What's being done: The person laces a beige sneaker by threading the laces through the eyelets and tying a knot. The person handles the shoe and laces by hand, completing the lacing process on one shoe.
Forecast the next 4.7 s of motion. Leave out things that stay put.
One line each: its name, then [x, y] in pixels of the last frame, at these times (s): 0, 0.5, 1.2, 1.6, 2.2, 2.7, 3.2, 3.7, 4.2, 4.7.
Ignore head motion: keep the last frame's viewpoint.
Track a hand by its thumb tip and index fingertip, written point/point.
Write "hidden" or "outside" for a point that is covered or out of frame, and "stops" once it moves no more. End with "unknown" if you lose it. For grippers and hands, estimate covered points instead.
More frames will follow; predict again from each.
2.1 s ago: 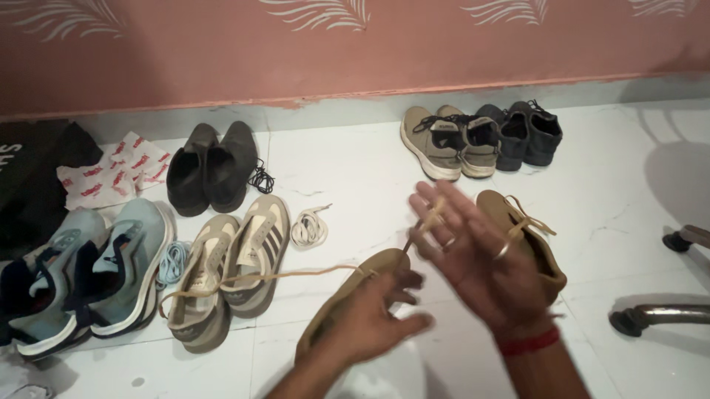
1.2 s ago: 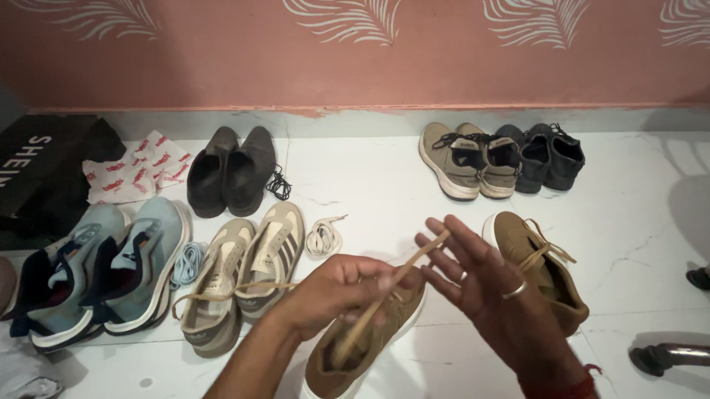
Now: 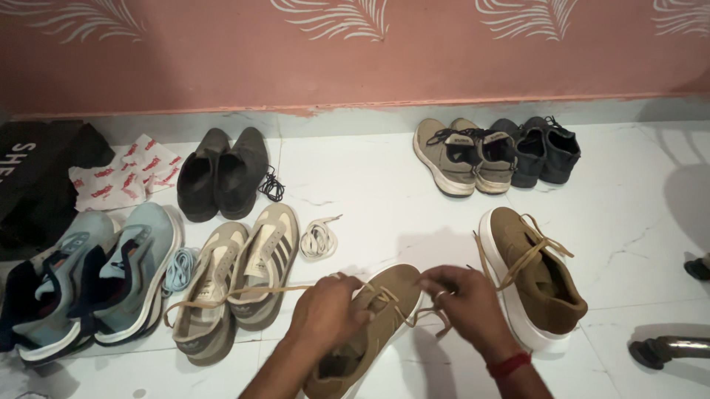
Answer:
tan sneaker with white sole: [368, 330] [377, 344] [383, 345] [374, 343] [364, 344] [366, 342] [369, 337] [370, 323] [359, 319] [357, 316]
tan shoelace: [402, 310] [400, 337] [402, 342] [397, 338] [389, 333] [389, 331] [383, 317] [387, 295] [355, 283] [283, 285]
left hand: [367, 316]/[361, 286] [355, 317]/[370, 311] [381, 339]/[369, 342] [367, 338]/[357, 337] [368, 328]/[363, 325] [375, 325]/[367, 323] [374, 318]/[370, 317] [357, 286]/[358, 297] [269, 227]/[282, 236] [123, 234]/[116, 240]
right hand: [424, 286]/[420, 283] [420, 286]/[418, 285] [402, 318]/[401, 318] [393, 318]/[392, 314] [403, 323]/[387, 313] [386, 315]/[382, 313] [395, 328]/[379, 304] [402, 309]/[407, 286] [436, 283]/[410, 282] [412, 296]/[405, 280]

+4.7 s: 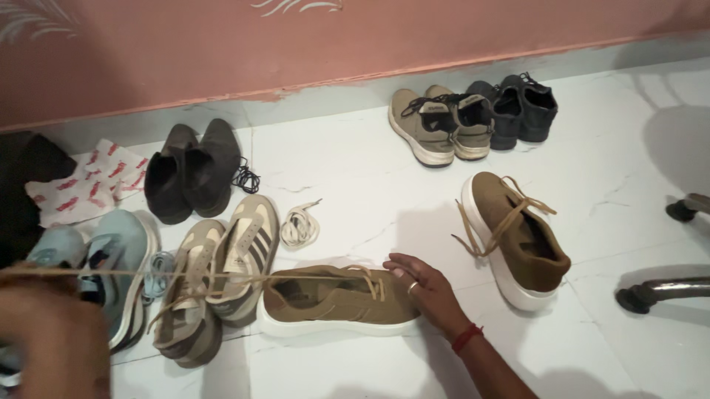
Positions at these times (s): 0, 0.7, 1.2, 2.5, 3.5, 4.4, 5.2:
tan sneaker with white sole: [344, 300] [355, 305] [353, 305] [338, 320] [355, 312] [352, 312] [351, 319]
tan shoelace: [266, 278] [363, 283] [361, 288] [378, 243] [379, 292] [377, 286] [369, 305]
left hand: [85, 248]/[79, 254] [363, 318]/[358, 296] [360, 319]/[355, 300] [281, 240]/[282, 240] [358, 316]/[362, 305] [355, 296]/[362, 299] [341, 306]/[360, 309]
right hand: [397, 273]/[390, 258] [367, 271]/[368, 273] [368, 192]/[361, 172] [418, 241]/[409, 205] [383, 319]/[382, 311] [382, 321]/[377, 316] [374, 328]/[371, 320]

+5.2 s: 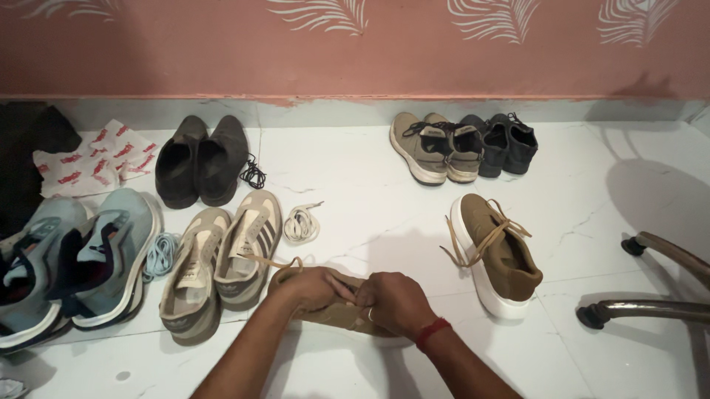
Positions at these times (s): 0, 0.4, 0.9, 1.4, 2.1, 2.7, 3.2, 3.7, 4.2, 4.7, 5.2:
tan shoelace: [361, 297] [368, 299] [368, 294] [337, 288] [360, 300] [356, 299] [359, 299] [359, 294] [358, 292] [352, 287] [351, 283]
left hand: [333, 297]/[350, 301] [353, 299]/[351, 298] [345, 300]/[344, 298] [279, 243]/[277, 251] [331, 285]/[345, 281] [331, 301]/[350, 300] [331, 291]/[355, 292] [329, 290]/[343, 281] [329, 282]/[340, 268] [311, 288]/[323, 284] [317, 299]/[317, 291]
right hand: [367, 316]/[364, 308] [388, 276]/[389, 257] [402, 332]/[415, 278] [390, 347]/[414, 277] [391, 300]/[388, 295] [368, 304]/[365, 310] [373, 298]/[366, 307] [368, 299]/[362, 304] [373, 298]/[366, 296] [368, 294]/[368, 283] [363, 290]/[367, 285]

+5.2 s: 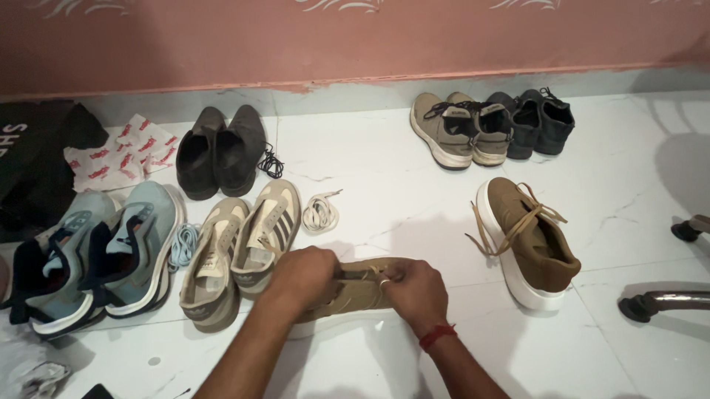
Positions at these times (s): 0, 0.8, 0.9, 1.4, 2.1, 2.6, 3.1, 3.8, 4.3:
tan sneaker with white sole: [355, 293] [362, 289] [363, 290] [370, 289] stops
tan shoelace: [369, 273] [375, 269] [378, 269] [388, 267] [383, 266] [396, 268] [398, 267] [394, 262] [384, 258]
left hand: [335, 289]/[335, 281] [352, 279]/[359, 279] [355, 279]/[362, 278] [357, 281]/[373, 277] [366, 282]/[375, 276] [368, 282]/[375, 276] [368, 281]/[377, 277] [373, 266]/[370, 269] [366, 246]/[369, 254]
right hand: [382, 280]/[386, 275] [389, 274]/[401, 274] [392, 276]/[402, 273] [401, 280]/[405, 273] [405, 266]/[410, 268] [428, 275]/[420, 278] [413, 274]/[408, 280] [414, 267]/[409, 274] [416, 277]/[410, 268]

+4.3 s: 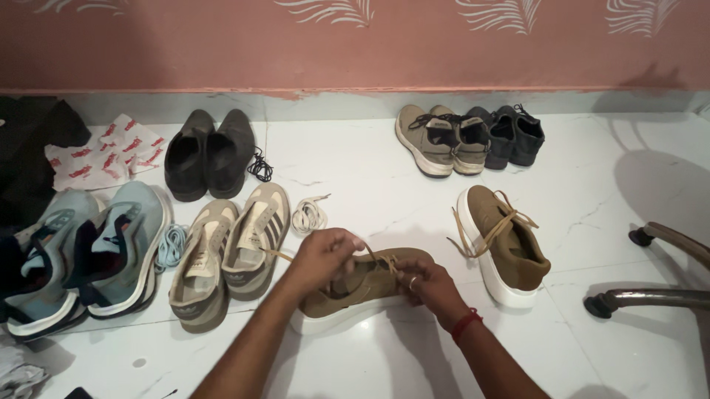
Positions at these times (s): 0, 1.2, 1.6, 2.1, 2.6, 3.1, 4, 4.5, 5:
tan sneaker with white sole: [362, 288] [358, 289] [350, 289] [347, 296] [346, 292] [353, 291] [360, 284] [355, 287] [349, 289]
tan shoelace: [375, 258] [311, 222] [276, 214] [289, 224] [361, 186] [375, 182] [382, 254] [412, 260] [363, 268]
left hand: [358, 247]/[361, 254] [190, 140]/[187, 134] [155, 128]/[150, 122] [190, 137]/[184, 127] [279, 182]/[272, 168] [375, 247]/[376, 241] [349, 262]/[358, 263] [351, 259]/[358, 259] [352, 256]/[354, 259]
right hand: [404, 277]/[398, 269] [378, 234]/[364, 219] [386, 270]/[366, 268] [375, 270]/[365, 273] [359, 189]/[356, 194] [385, 39]/[371, 52] [402, 227]/[394, 223] [498, 199]/[484, 204] [370, 268]/[365, 269]

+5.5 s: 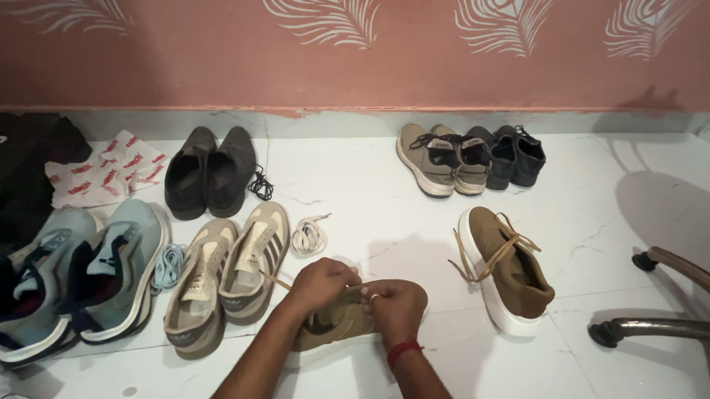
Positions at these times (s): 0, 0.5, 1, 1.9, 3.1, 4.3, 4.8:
tan shoelace: [359, 287] [361, 290] [366, 295] [314, 267] [366, 285] [364, 283] [366, 277]
left hand: [355, 278]/[354, 280] [357, 285]/[350, 285] [335, 259]/[341, 254] [80, 198]/[96, 197] [345, 293]/[349, 295] [323, 312]/[324, 307] [359, 272]/[364, 265]
right hand: [371, 294]/[365, 291] [366, 295]/[375, 276] [394, 261]/[385, 251] [396, 291]/[385, 270] [376, 305]/[368, 306] [371, 308]/[362, 293] [368, 297]/[358, 268]

